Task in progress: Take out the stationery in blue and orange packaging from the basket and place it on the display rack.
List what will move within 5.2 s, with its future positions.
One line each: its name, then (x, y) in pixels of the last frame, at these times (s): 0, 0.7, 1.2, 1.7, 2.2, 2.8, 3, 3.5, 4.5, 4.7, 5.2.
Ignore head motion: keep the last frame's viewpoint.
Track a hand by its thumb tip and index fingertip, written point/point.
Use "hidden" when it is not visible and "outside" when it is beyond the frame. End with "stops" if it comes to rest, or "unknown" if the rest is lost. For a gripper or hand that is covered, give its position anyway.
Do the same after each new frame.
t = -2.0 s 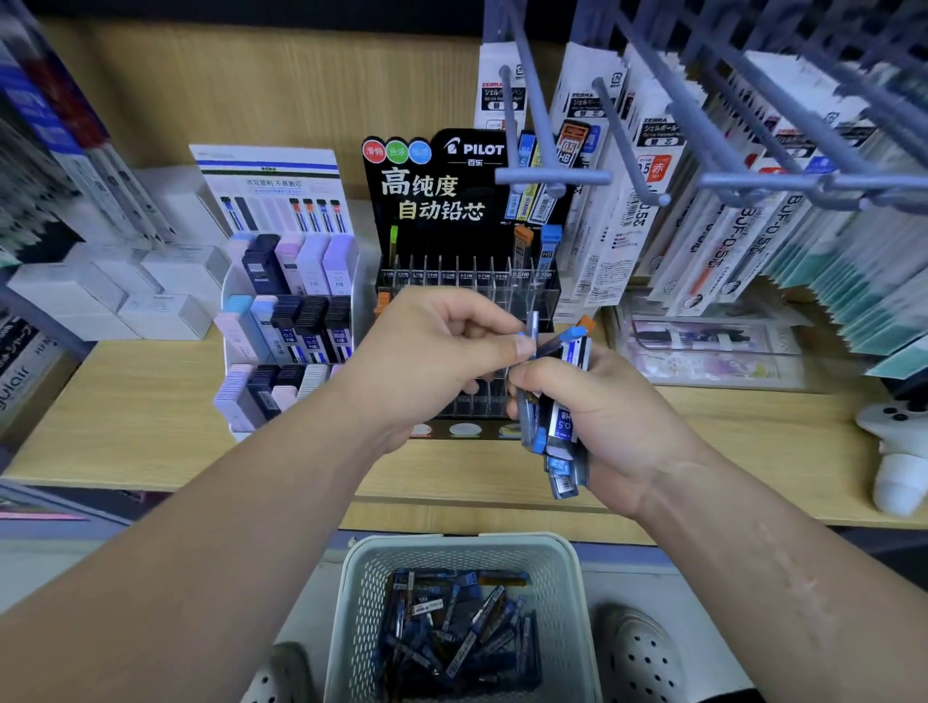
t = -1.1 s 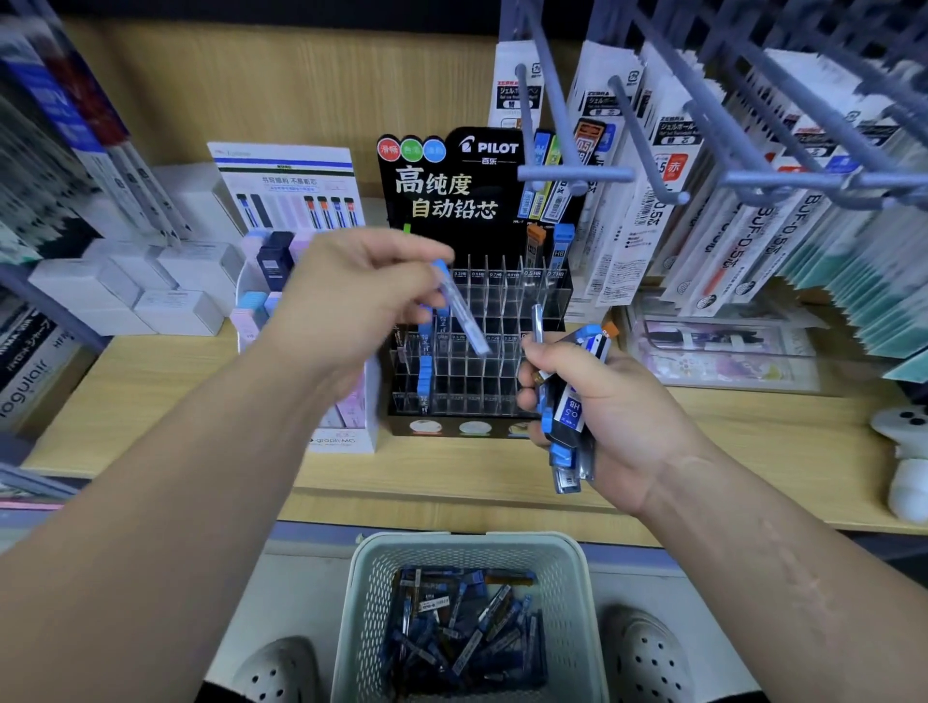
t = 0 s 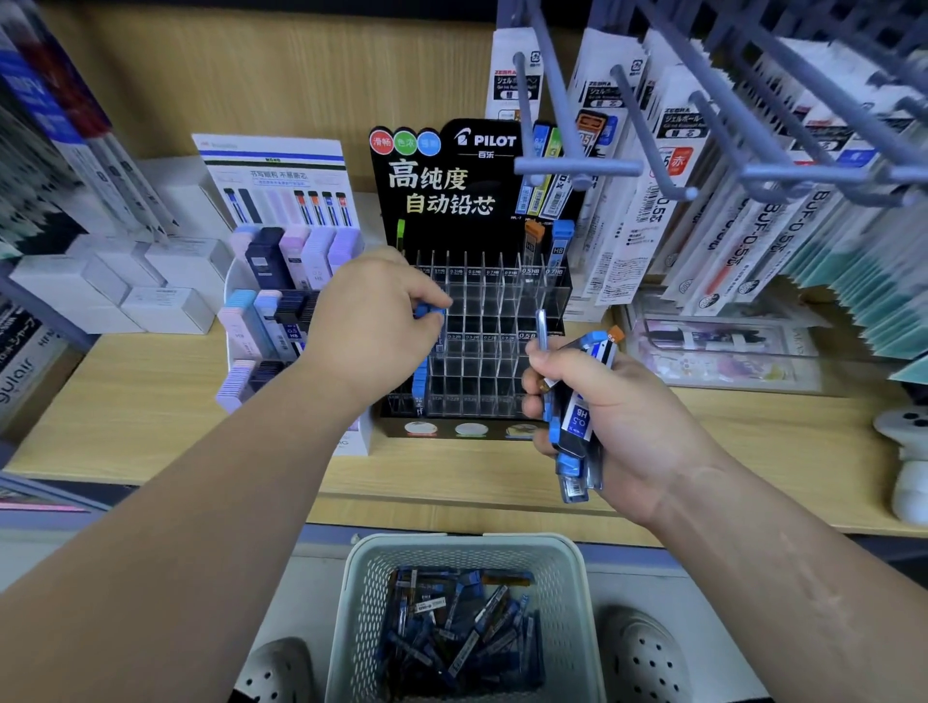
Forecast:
bunch of pencil lead cases: (576, 429) (561, 434) (579, 416) (572, 420) (570, 427) (572, 428) (574, 429) (577, 431) (580, 428) (583, 429) (584, 408)
blue-capped lead case: (434, 316) hidden hidden (438, 296) hidden hidden hidden hidden hidden hidden hidden
blue-capped lead case: (545, 365) (534, 385) (512, 303) (521, 360) (440, 307) (433, 320) (435, 320) (438, 330) hidden hidden hidden
blue-capped lead case: hidden hidden hidden hidden hidden hidden hidden (578, 353) (591, 335) (589, 338) (534, 343)
blue, white and black MONO lead case: (581, 403) (565, 411) (587, 388) (581, 394) (574, 401) (575, 402) (577, 404) (581, 404) (598, 403) (599, 403) (599, 380)
left hand: (437, 305)/(451, 296) (537, 326)/(531, 346) (472, 300)/(479, 300) (516, 378)/(546, 317) (442, 285)/(443, 275) (436, 294)/(437, 280) (434, 299)/(441, 287) (438, 312)/(444, 305) (511, 350)/(526, 350) (520, 356)/(534, 359) (491, 354)/(493, 364)
right hand: (522, 353)/(526, 355) (503, 367)/(508, 368) (537, 333)/(536, 335) (526, 344)/(523, 342) (517, 352)/(522, 352) (520, 357)/(524, 354) (521, 358)/(524, 355) (524, 362)/(524, 356) (536, 353)/(530, 339) (536, 357)/(530, 343) (540, 328)/(551, 329)

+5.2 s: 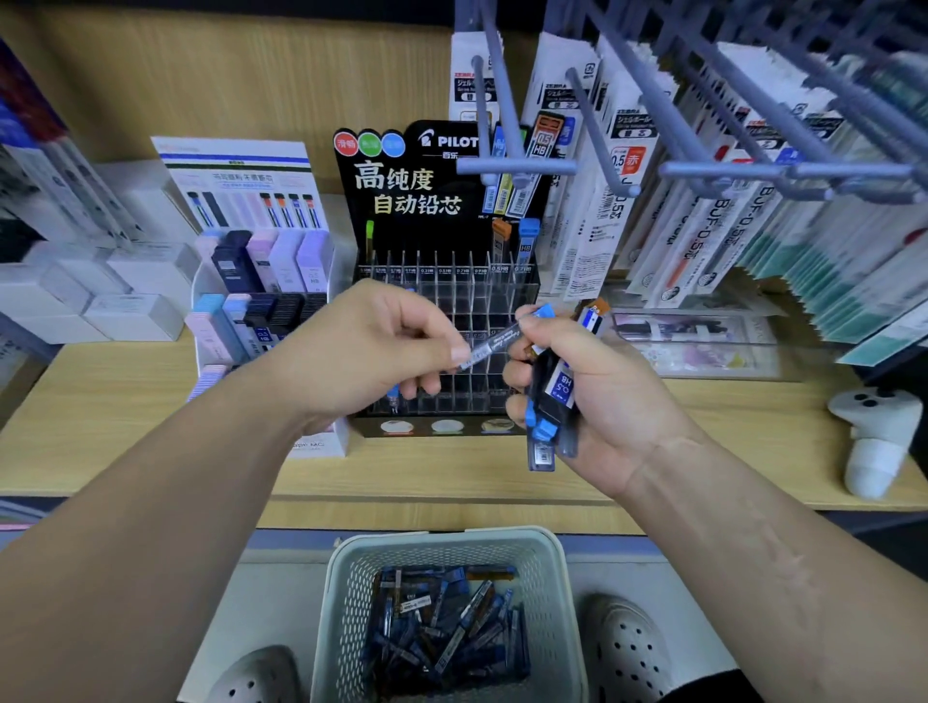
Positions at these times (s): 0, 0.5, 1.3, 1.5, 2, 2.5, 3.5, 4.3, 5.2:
bunch of pencil lead cases: (551, 399) (536, 413) (539, 414) (542, 413) (543, 415) (541, 417) (548, 407) (543, 415) (483, 420)
blue-capped lead case: (502, 338) (464, 358) (399, 322) (399, 327) (405, 319) (408, 334) hidden hidden hidden
blue, white and black MONO lead case: (564, 371) (542, 385) (546, 387) (547, 385) (550, 388) (546, 391) (571, 361) (544, 364) (264, 329)
left hand: (461, 350)/(463, 360) (458, 361)/(490, 310) (399, 296)/(400, 288) (404, 301)/(403, 293) (404, 291)/(408, 282) (410, 306)/(413, 302) (554, 391)/(511, 393) (512, 383)/(521, 374) (241, 303)/(231, 279)
right hand: (507, 323)/(516, 323) (483, 351)/(476, 343) (487, 355)/(481, 342) (489, 354)/(483, 341) (489, 357)/(484, 344) (485, 361)/(481, 348) (517, 322)/(527, 331) (530, 303)/(520, 346) (458, 323)/(462, 355)

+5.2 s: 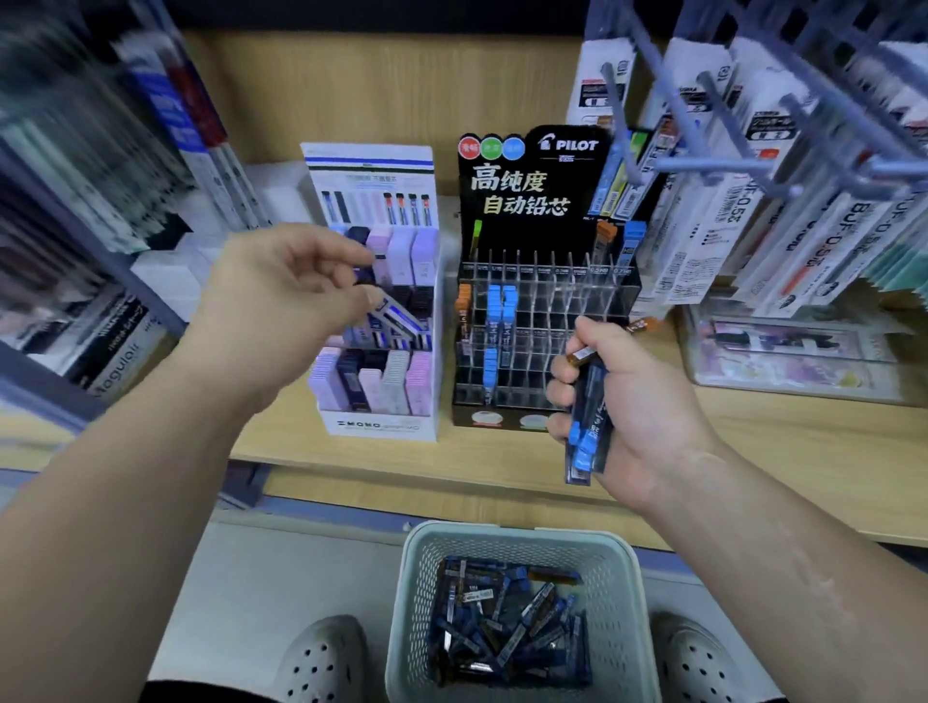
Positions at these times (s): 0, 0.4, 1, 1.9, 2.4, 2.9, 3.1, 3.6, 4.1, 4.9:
bunch of pencil lead cases: (590, 415) (576, 414) (579, 447) (592, 463) (600, 456) (606, 443) (603, 449) (642, 464) (731, 462) (720, 426)
blue, white and black MONO lead case: (394, 315) (404, 320) (414, 319) (427, 318) stops
orange-capped lead case: (606, 342) (593, 341) (562, 361) (451, 300) (466, 315) (469, 306) stops
orange-capped lead case: hidden hidden hidden (564, 418) (575, 408) (586, 394) (582, 386) (589, 368) (596, 243) (608, 242)
left hand: (373, 291)/(368, 269) (398, 302)/(403, 287) (454, 291)/(455, 289) (437, 271)/(438, 267) (458, 301)/(466, 298) (506, 293)/(500, 305) (587, 359)/(578, 370) (564, 331)/(577, 344) (586, 210)/(597, 211) (614, 232)/(610, 224)
right hand: (569, 320)/(574, 351) (551, 326)/(557, 357) (513, 355)/(521, 394) (499, 415)/(517, 420) (510, 401)/(528, 408) (526, 405)/(517, 368) (521, 407)/(517, 367) (549, 424)/(544, 369) (650, 385)/(630, 352) (684, 321)/(659, 314)

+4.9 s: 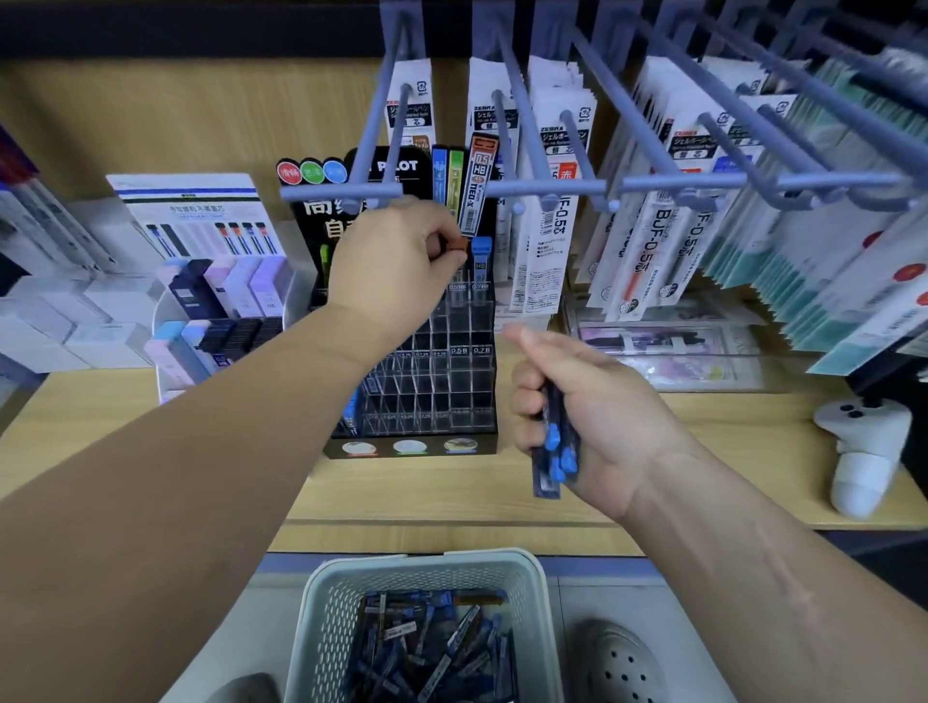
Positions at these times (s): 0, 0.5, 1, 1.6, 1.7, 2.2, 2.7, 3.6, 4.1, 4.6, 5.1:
bunch of pencil lead cases: (554, 438) (496, 432) (494, 478) (506, 483) (501, 484) (494, 471) (504, 470) (510, 422) (509, 423) (529, 437) (529, 482)
blue-capped lead case: hidden (482, 451) (451, 414) (439, 385) (429, 387) (347, 365) (364, 385) hidden hidden hidden hidden
blue-capped lead case: hidden hidden hidden hidden hidden hidden hidden hidden (491, 410) (442, 363) (453, 424)
left hand: (458, 248)/(454, 241) (488, 451)/(475, 456) (406, 408)/(418, 418) (400, 345)/(414, 339) (394, 345)/(405, 341) (345, 347)/(339, 342) (366, 373)/(363, 378) (429, 372)/(404, 408) (488, 446)/(483, 441) (446, 400)/(432, 388) (440, 392)/(462, 371)
right hand: (508, 335)/(495, 329) (490, 344)/(477, 328) (469, 382)/(455, 383) (447, 395)/(442, 390) (435, 398)/(426, 392) (437, 397)/(428, 391) (448, 398)/(440, 390) (496, 343)/(487, 332) (503, 355)/(486, 332) (507, 364)/(487, 349) (444, 418)/(455, 433)

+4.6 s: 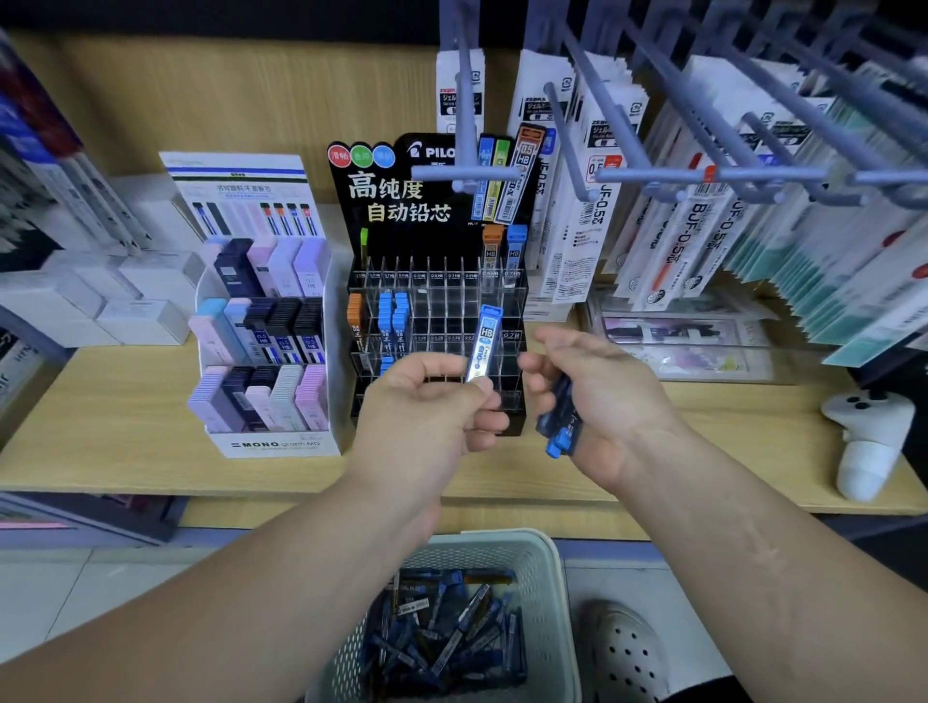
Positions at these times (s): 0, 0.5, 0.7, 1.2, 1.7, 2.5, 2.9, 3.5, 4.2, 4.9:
bunch of pencil lead cases: (563, 417) (568, 458) (577, 452) (599, 436) (598, 438) (555, 395) (538, 409) (554, 391) (581, 424) (600, 423)
blue-capped lead case: (483, 345) (493, 403) (502, 391) (520, 233) (520, 251) (518, 260) stops
blue-capped lead case: hidden hidden hidden hidden hidden hidden (530, 376) (548, 344) (531, 352) (505, 247)
left hand: (488, 380)/(474, 369) (481, 373)/(504, 353) (500, 363)/(508, 356) (507, 220)/(516, 207) (513, 242)/(513, 238) (549, 410)/(546, 418) (521, 403)/(511, 410) (511, 360)/(509, 372) (525, 403)/(525, 390) (486, 236)/(502, 214)
right hand: (542, 348)/(524, 333) (485, 397)/(498, 411) (496, 390)/(506, 398) (545, 363)/(526, 357) (541, 361)/(525, 355) (556, 315)/(539, 295) (552, 311)/(533, 305) (573, 298)/(527, 308) (522, 336)/(550, 357) (546, 343)/(540, 347)

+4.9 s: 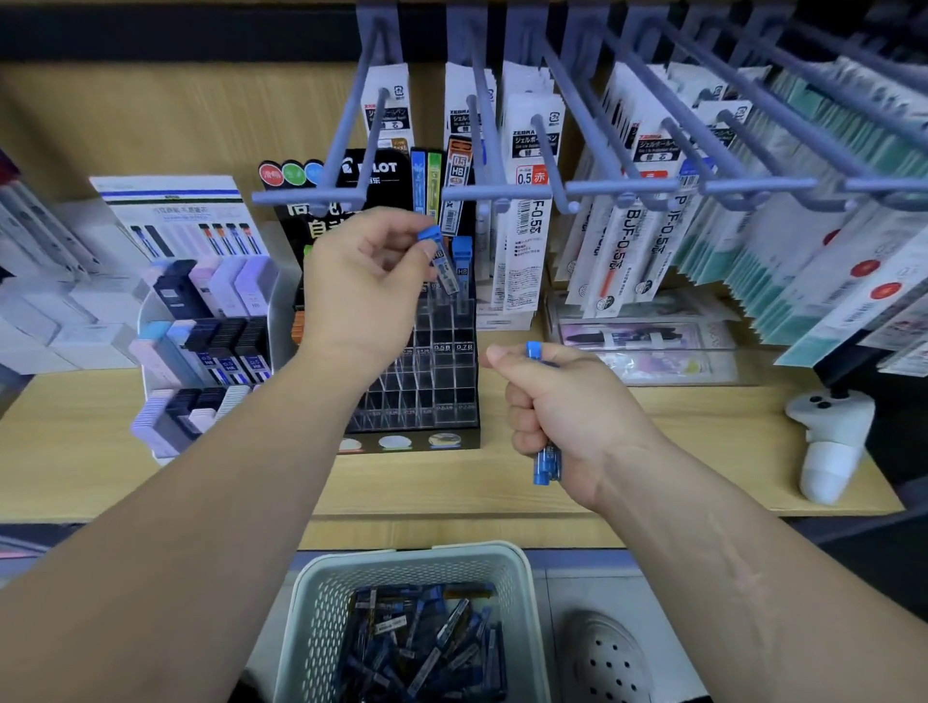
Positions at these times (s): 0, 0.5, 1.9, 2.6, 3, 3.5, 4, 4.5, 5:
bunch of pencil lead cases: (544, 435) (546, 436) (427, 462) (466, 445) (491, 428) (476, 414) (458, 399) (460, 427) (471, 451)
blue-capped lead case: (439, 259) (461, 275) (452, 283) stops
blue-capped lead case: hidden hidden (323, 348) (340, 384) (348, 377) (350, 394) hidden hidden hidden
blue-capped lead case: hidden hidden hidden hidden hidden (466, 420) (436, 402) (373, 367) (332, 389)
left hand: (423, 249)/(434, 227) (454, 271)/(457, 249) (299, 319)/(297, 310) (339, 367)/(340, 365) (343, 352)/(347, 346) (353, 377)/(332, 384) (404, 446)/(409, 421) (351, 378)/(350, 377) (324, 376)/(324, 376)
right hand: (487, 355)/(483, 359) (500, 364)/(480, 363) (375, 350)/(364, 373) (430, 348)/(415, 372) (457, 346)/(446, 359) (464, 345)/(443, 330) (456, 325)/(436, 316) (447, 340)/(408, 349) (449, 354)/(425, 365)

